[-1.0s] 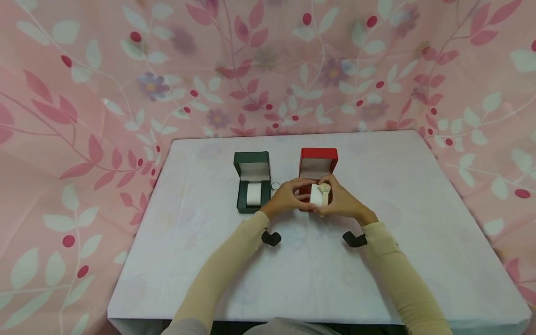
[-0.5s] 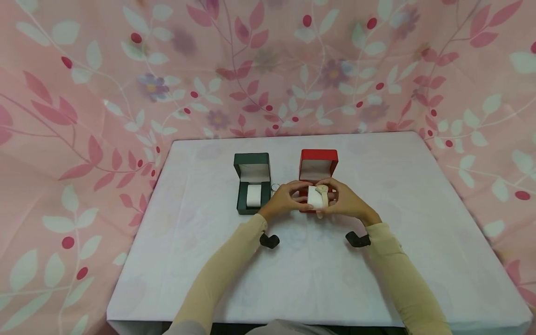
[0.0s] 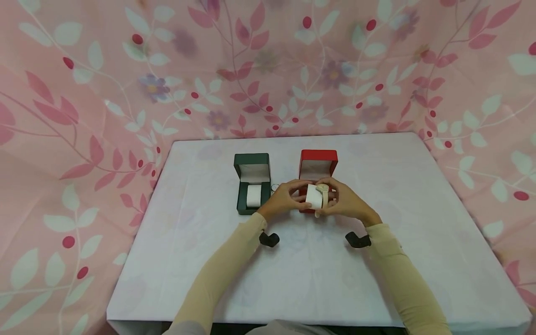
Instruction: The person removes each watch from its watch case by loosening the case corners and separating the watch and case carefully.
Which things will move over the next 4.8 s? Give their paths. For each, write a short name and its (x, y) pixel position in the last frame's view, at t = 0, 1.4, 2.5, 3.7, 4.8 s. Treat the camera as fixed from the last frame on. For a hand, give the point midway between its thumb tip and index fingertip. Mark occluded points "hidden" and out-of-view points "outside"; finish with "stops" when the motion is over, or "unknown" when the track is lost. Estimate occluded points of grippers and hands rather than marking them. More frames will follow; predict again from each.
gold watch with cream strap: (322, 195) (340, 193) (338, 196) (338, 198) hidden
right hand: (316, 199) (342, 182) (337, 185) (335, 178) (313, 197)

